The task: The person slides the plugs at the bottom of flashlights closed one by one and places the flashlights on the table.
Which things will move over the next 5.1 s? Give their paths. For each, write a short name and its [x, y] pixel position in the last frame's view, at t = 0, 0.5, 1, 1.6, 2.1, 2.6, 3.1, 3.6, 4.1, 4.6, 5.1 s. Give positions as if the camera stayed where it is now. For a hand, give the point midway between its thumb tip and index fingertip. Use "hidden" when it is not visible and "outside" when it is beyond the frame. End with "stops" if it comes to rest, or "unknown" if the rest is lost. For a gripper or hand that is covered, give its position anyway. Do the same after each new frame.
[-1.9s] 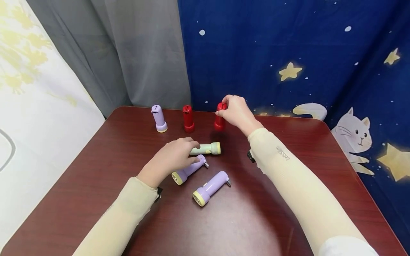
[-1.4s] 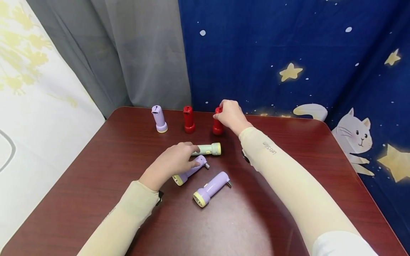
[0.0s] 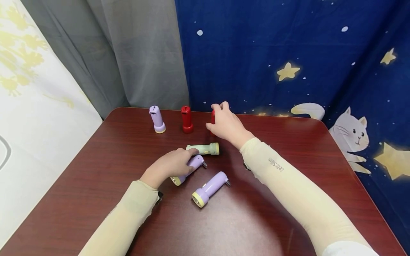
purple flashlight with yellow rim: [189, 170] [190, 167] [192, 153] [199, 141] [215, 143] [218, 142] [222, 132] [226, 134] [228, 137] [226, 138] [226, 139]
left hand: [193, 161] [192, 159] [193, 146] [201, 132] [215, 132] [218, 140] [217, 134] [220, 138] [221, 141] [219, 143] [219, 144]
right hand: [206, 115] [200, 122] [198, 128] [205, 129] [217, 129] [223, 130] [220, 132] [224, 131] [227, 133] [225, 135] [224, 136]

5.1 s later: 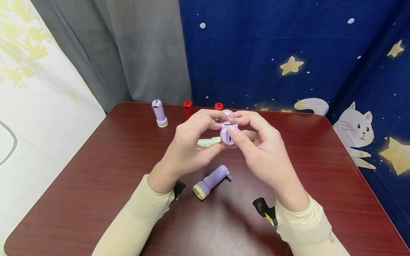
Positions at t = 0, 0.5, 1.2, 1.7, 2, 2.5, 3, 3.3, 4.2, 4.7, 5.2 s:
purple flashlight with yellow rim: [228, 130] [229, 131] [228, 131] [229, 130] [229, 130] [229, 129] [229, 129] [229, 129] [231, 129] [221, 151] [221, 149]
left hand: [221, 136] [221, 137] [221, 138] [222, 137] [223, 136] [223, 136] [222, 136] [221, 136] [229, 133] [224, 123] [221, 120]
right hand: [226, 127] [226, 130] [226, 130] [226, 129] [226, 129] [224, 129] [224, 129] [224, 130] [229, 129] [227, 134] [226, 139]

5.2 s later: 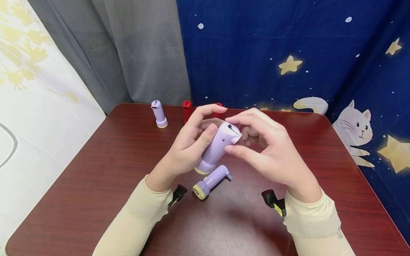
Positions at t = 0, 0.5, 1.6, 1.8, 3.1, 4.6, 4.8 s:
purple flashlight with yellow rim: hidden hidden hidden hidden [251, 115] [243, 116] [243, 116]
left hand: [218, 120] [223, 125] [224, 129] [220, 131] [200, 133] [193, 144] [193, 145]
right hand: [223, 138] [228, 136] [225, 133] [231, 126] [247, 105] [241, 111] [240, 112]

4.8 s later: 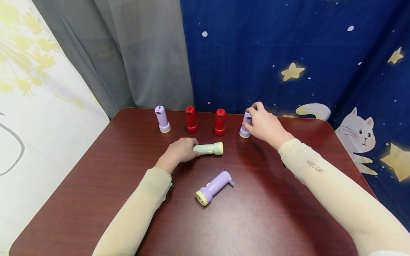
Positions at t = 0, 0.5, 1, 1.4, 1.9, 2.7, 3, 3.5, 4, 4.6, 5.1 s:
pale green flashlight: [208, 149] [211, 145] [220, 138] [222, 130] [224, 121] [220, 121] [228, 125] [236, 140] [230, 141] stops
left hand: [195, 150] [197, 145] [205, 137] [206, 128] [206, 109] [220, 119] [227, 126] [232, 135] [232, 137] [233, 140] [233, 141]
right hand: [243, 118] [238, 119] [226, 126] [218, 135] [222, 129] [224, 124] [233, 123] [238, 127] [235, 130] stops

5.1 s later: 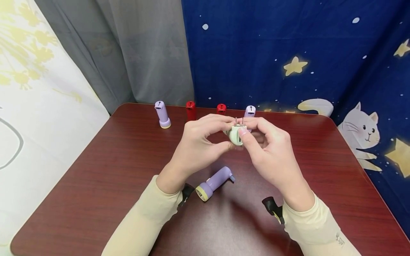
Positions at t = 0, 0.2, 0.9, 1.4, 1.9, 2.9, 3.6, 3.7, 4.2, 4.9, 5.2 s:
left hand: [235, 136] [235, 136] [235, 137] [233, 136] [234, 136] [234, 137] [233, 135] [232, 135] [233, 136] [231, 139] [231, 144]
right hand: [236, 128] [236, 130] [235, 133] [234, 132] [235, 132] [235, 135] [234, 136] [234, 136] [235, 137] [234, 136] [231, 140]

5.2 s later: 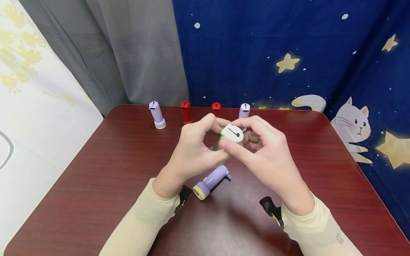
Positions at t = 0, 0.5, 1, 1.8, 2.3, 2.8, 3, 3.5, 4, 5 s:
pale green flashlight: [229, 136] [233, 147] [232, 142] [231, 139] [232, 140] [236, 142] [250, 126] [263, 116] [271, 120] [269, 120]
left hand: [224, 140] [227, 136] [230, 130] [230, 130] [231, 132] [231, 134] [227, 135] [220, 148] [216, 147] [218, 153]
right hand: [224, 137] [236, 129] [237, 129] [235, 131] [231, 129] [237, 122] [249, 106] [260, 101] [267, 106] [267, 107]

